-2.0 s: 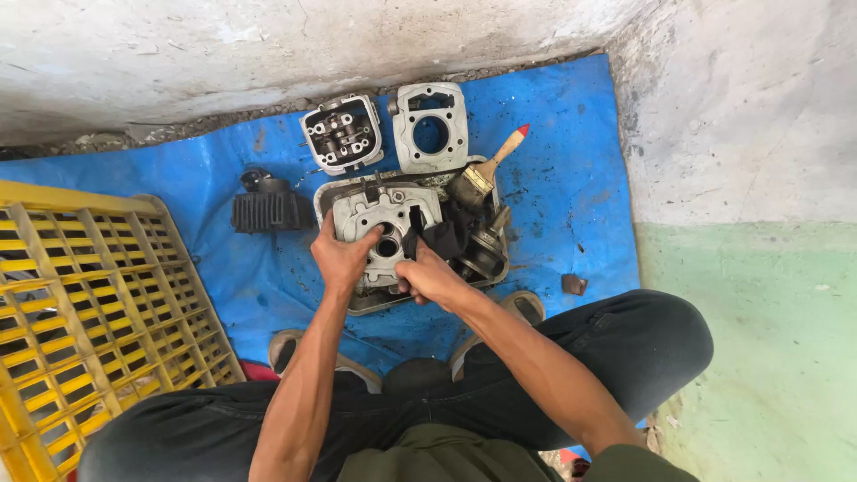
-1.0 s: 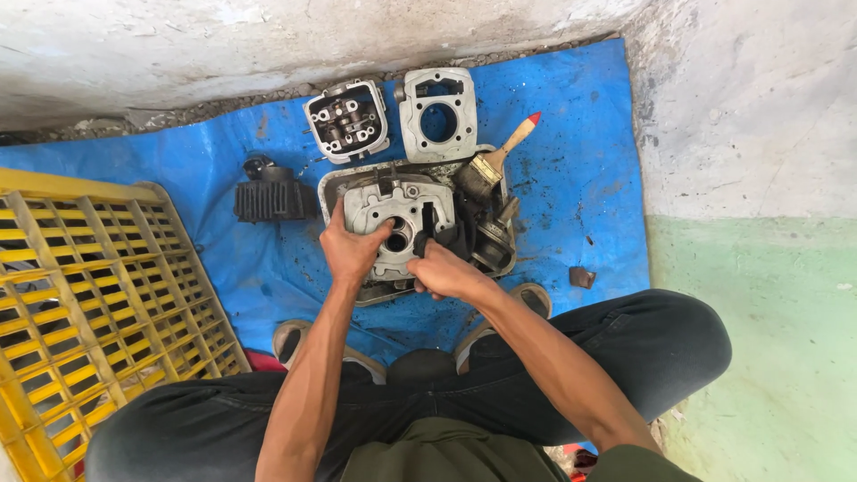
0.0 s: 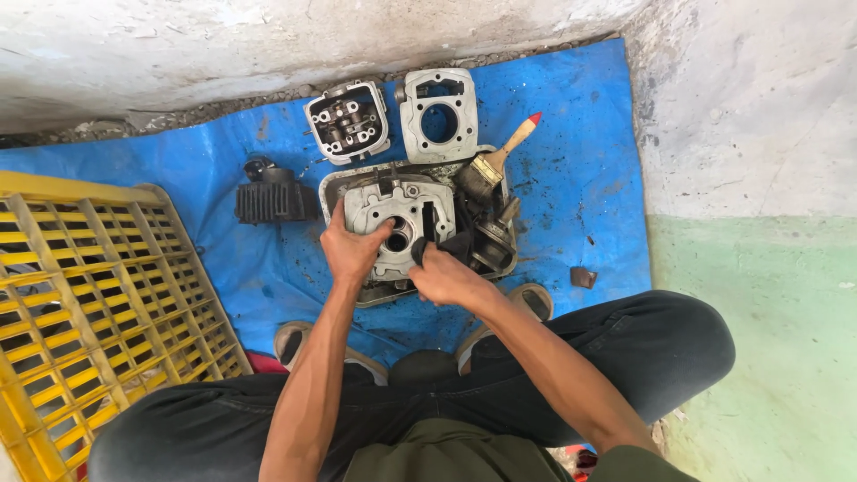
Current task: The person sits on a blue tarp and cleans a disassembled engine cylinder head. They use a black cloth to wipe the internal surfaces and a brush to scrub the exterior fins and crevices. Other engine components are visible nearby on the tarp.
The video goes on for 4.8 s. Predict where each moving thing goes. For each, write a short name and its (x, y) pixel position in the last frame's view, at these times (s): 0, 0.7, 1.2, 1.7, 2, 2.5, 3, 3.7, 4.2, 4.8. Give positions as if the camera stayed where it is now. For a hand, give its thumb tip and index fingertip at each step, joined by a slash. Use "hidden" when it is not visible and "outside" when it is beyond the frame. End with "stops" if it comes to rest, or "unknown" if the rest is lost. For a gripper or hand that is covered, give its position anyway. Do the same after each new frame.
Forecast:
black cloth: (449, 246) (474, 205) (447, 220) (447, 216) (445, 215) (447, 207) (449, 216) (446, 211) (448, 213) (445, 206)
left hand: (390, 221)/(342, 198) (391, 219)/(341, 195) (391, 223)/(341, 197) (392, 222)/(341, 197) (391, 221)/(341, 196) (393, 222)/(342, 197) (397, 223)/(385, 190) (394, 222)/(391, 200) stops
right hand: (414, 269)/(430, 262) (459, 224)/(478, 226) (416, 271)/(426, 256) (413, 252)/(419, 245) (412, 267)/(424, 241) (412, 236)/(420, 236) (419, 265)/(419, 244) (414, 257)/(416, 236) (414, 260)/(430, 234) (408, 245)/(426, 218)

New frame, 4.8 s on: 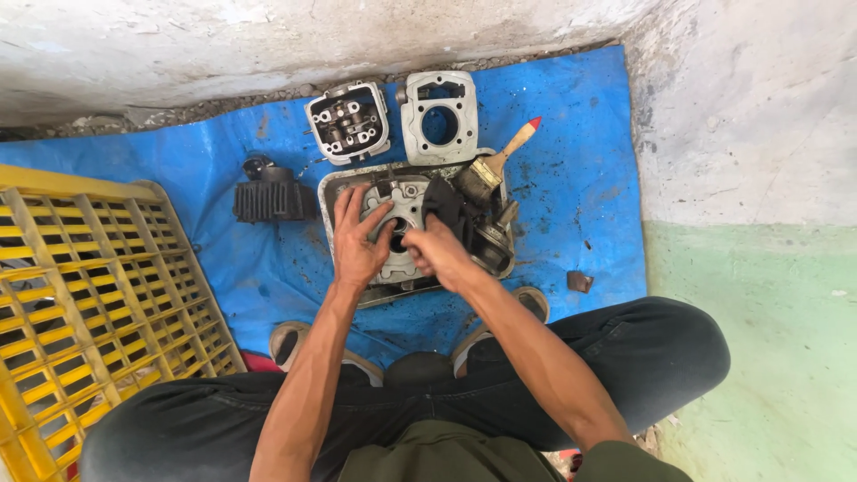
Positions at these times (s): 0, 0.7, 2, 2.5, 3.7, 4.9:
right hand: (407, 246)/(425, 220) (411, 228)/(415, 226) (410, 233)/(409, 224) (410, 225)/(413, 224) (408, 235)/(415, 233) (413, 250)/(424, 228)

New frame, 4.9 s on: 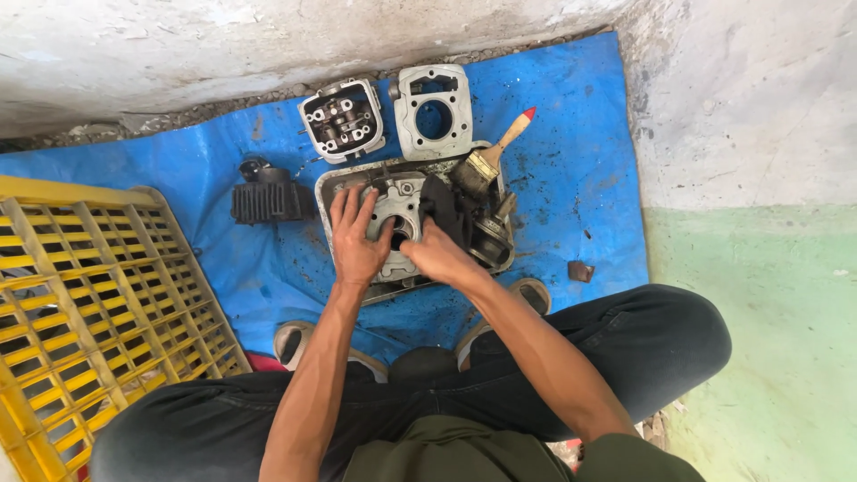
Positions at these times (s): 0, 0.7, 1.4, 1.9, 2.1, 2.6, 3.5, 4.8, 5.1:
right hand: (408, 245)/(419, 223) (413, 251)/(426, 238) (442, 260)/(447, 252) (468, 266)/(452, 254) (463, 259)/(458, 253) (467, 255)/(463, 251) stops

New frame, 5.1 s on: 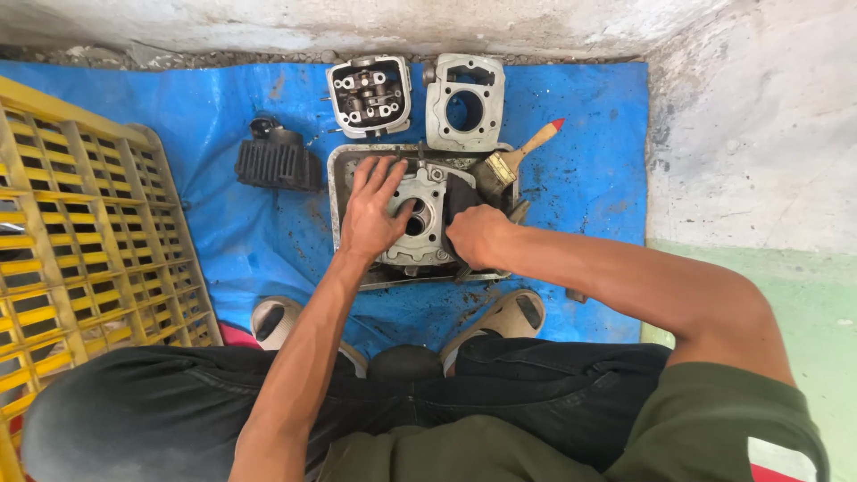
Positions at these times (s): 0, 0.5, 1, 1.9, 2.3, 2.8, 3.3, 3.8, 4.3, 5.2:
black cloth: (461, 201) (461, 204) (462, 210) (459, 215) (461, 219) (462, 221) (464, 222) (464, 226) (464, 219) (464, 204)
right hand: (475, 252)/(473, 246) (477, 249)/(471, 243) (471, 227)/(473, 228) (482, 243)/(473, 241) (477, 234)/(470, 235) (477, 247)/(456, 237) (480, 231)/(448, 213) (490, 217)/(449, 197) (489, 227)/(453, 203) (460, 246)/(460, 235)

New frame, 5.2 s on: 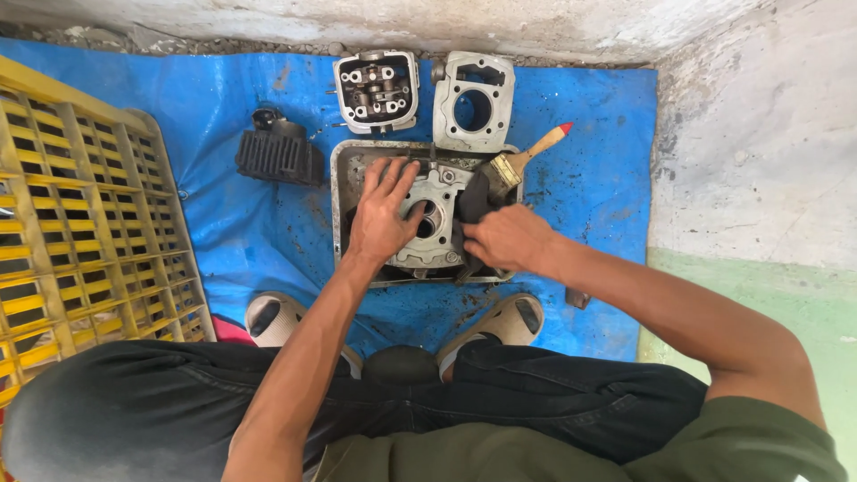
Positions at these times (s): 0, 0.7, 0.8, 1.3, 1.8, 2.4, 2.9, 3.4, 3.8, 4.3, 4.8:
black cloth: (473, 205) (474, 191) (472, 193) (471, 193) (488, 189) (478, 210) (478, 205) (474, 210) (469, 213) (467, 220) (467, 222)
right hand: (467, 247)/(467, 236) (486, 222)/(463, 209) (484, 223)/(461, 215) (479, 217)/(481, 213) (515, 211)/(518, 207) (478, 216)/(478, 197) (496, 215)/(481, 204) (497, 215)/(467, 199) (487, 217)/(491, 215) (486, 217)/(486, 210) (493, 219)/(493, 213)

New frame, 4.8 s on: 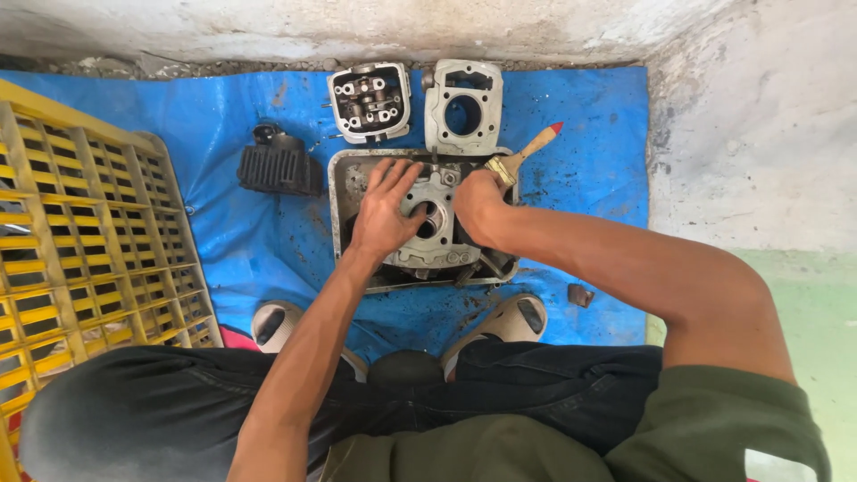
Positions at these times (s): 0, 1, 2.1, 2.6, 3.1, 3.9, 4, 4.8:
right hand: (491, 215)/(490, 210) (489, 219)/(489, 215) (486, 217)/(463, 206) (479, 217)/(484, 215) (480, 228)/(483, 228) (484, 211)/(473, 208) (489, 225)/(470, 218) (504, 211)/(458, 188)

